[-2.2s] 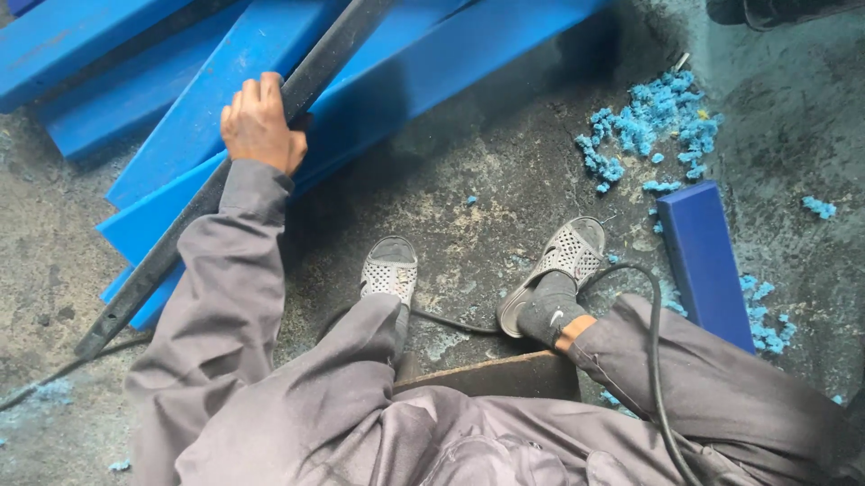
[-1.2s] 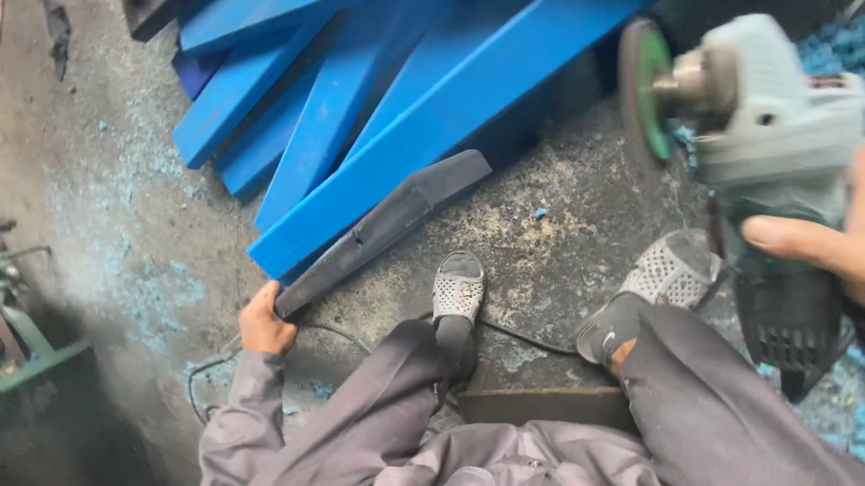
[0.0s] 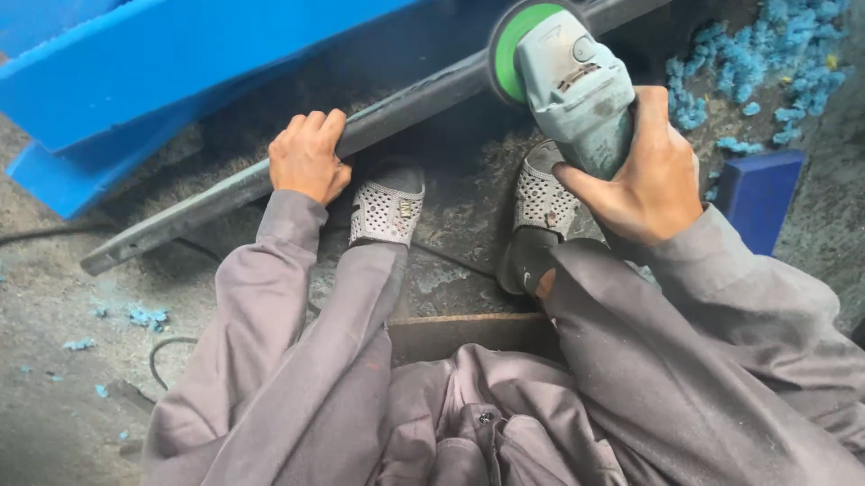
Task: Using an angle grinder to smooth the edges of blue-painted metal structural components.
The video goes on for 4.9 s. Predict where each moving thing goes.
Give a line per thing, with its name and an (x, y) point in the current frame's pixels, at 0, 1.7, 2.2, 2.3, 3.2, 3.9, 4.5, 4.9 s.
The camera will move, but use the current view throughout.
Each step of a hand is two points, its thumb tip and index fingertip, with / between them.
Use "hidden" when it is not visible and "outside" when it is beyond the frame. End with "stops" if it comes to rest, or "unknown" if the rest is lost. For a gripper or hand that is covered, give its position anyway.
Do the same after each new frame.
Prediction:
long dark grey bar: (385, 119) (457, 81) (480, 77) (476, 72) (482, 56) (413, 44) (386, 56) (385, 57)
angle grinder with green disc: (578, 101) (714, 43) outside outside outside outside (659, 43) (556, 77)
left hand: (338, 158)/(337, 128) (369, 147)/(364, 118) (372, 148)/(369, 119) (367, 148)/(367, 114) (416, 100)/(423, 63) (180, 184)/(146, 167) (172, 188)/(143, 178) (182, 173)/(154, 155)
right hand: (562, 167)/(624, 100) (683, 108)/(779, 35) outside (860, 70)/outside outside (815, 131)/(835, 83) (625, 99)/(711, 36) (538, 123)/(597, 64)

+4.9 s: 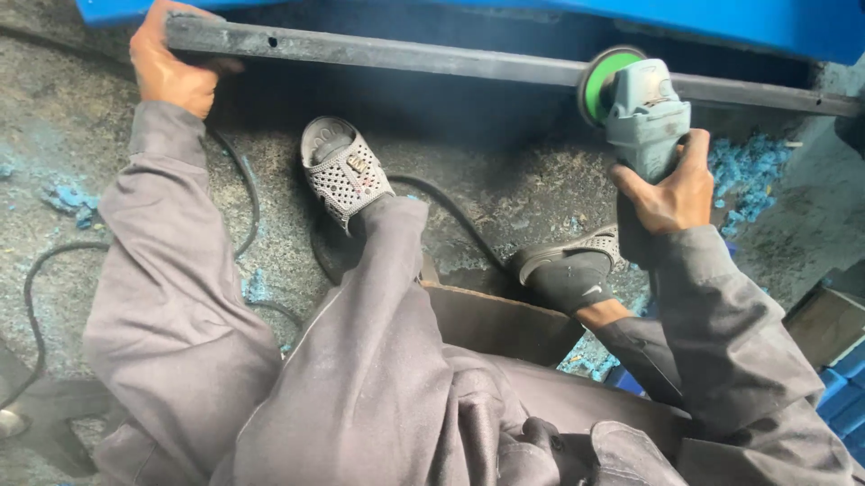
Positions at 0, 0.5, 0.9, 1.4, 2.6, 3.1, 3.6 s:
long dark grey bar: (500, 68) (523, 79) (506, 85) (471, 96) (528, 68) (531, 60) (546, 81)
angle grinder with green disc: (646, 138) (444, 95) (306, 70) (302, 80) hidden hidden (770, 332)
left hand: (216, 63)/(209, 23) (263, 50)/(239, 21) (283, 55)/(277, 26) (269, 59)/(263, 34) (347, 56)/outside (203, 20)/outside (488, 100)/(501, 52)
right hand: (619, 166)/(678, 140) (444, 150)/(478, 74) (326, 132)/(337, 55) (315, 138)/(332, 66) unknown

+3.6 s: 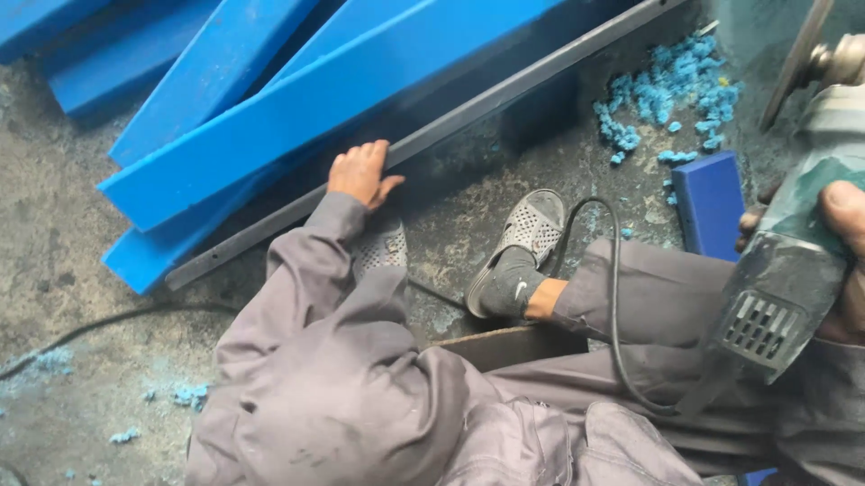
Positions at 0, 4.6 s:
long dark grey bar: (432, 134) (306, 205)
angle grinder with green disc: (808, 216) (776, 223)
left hand: (399, 179)/(382, 144) (335, 201)/(326, 178)
right hand: outside/(821, 199) (786, 184)/(741, 194)

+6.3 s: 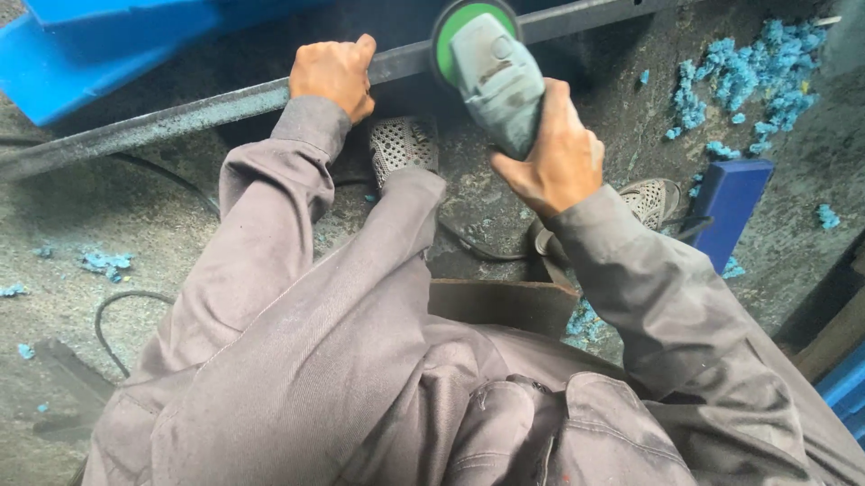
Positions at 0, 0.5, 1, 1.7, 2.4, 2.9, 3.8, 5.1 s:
long dark grey bar: (385, 66) (377, 69) (379, 65) (381, 55) (388, 59) (396, 64) (482, 13) (413, 35)
angle grinder with green disc: (503, 97) (622, 91) (628, 63) (515, 65) (781, 31) outside (750, 37) (487, 71)
left hand: (364, 93)/(360, 66) (362, 95)/(356, 67) (352, 93)/(350, 65) (362, 86)/(358, 54) (361, 88)/(361, 55) (380, 89)/(381, 56) (188, 103)/(181, 70) (218, 87)/(215, 61)
right hand: (501, 149)/(551, 86) (585, 133)/(651, 98) (602, 112)/(671, 67) (518, 131)/(572, 55) (736, 73)/(830, 36) (825, 84)/outside (704, 83)/(791, 50) (494, 125)/(534, 63)

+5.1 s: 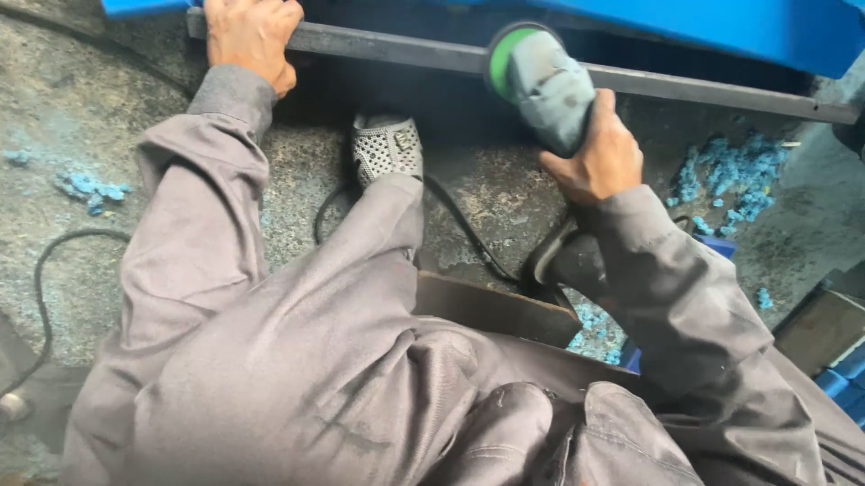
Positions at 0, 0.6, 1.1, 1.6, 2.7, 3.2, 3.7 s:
long dark grey bar: (480, 59) (544, 57) (541, 49) (552, 58) hidden (455, 65) (435, 88)
angle grinder with green disc: (554, 101) (672, 111) (483, 72) (812, 133) (547, 88) (432, 87) (252, 95)
left hand: (280, 57)/(289, 32) (270, 52)/(281, 29) (258, 46)/(270, 19) (262, 62)/(274, 33) unknown
right hand: (548, 150)/(598, 102) (645, 154)/(706, 126) (489, 136)/(532, 71) (772, 161)/(838, 146) (530, 143)/(574, 81) (434, 141)/(461, 75) (282, 147)/(275, 72)

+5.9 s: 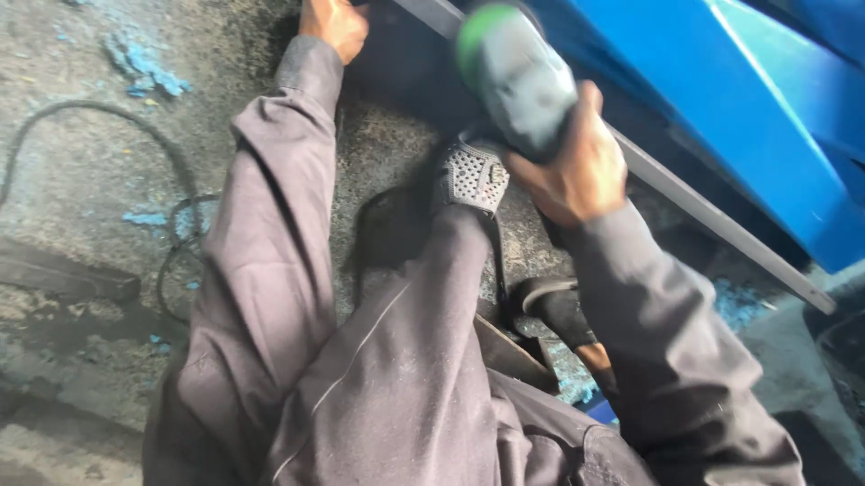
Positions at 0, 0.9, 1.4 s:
long dark grey bar: (624, 149) (662, 166) (716, 163)
angle grinder with green disc: (523, 92) (830, 321) hidden
left hand: (362, 18)/(350, 26) (424, 7)/outside (594, 25)/outside
right hand: (505, 158)/(575, 95) (782, 339)/(815, 342) unknown

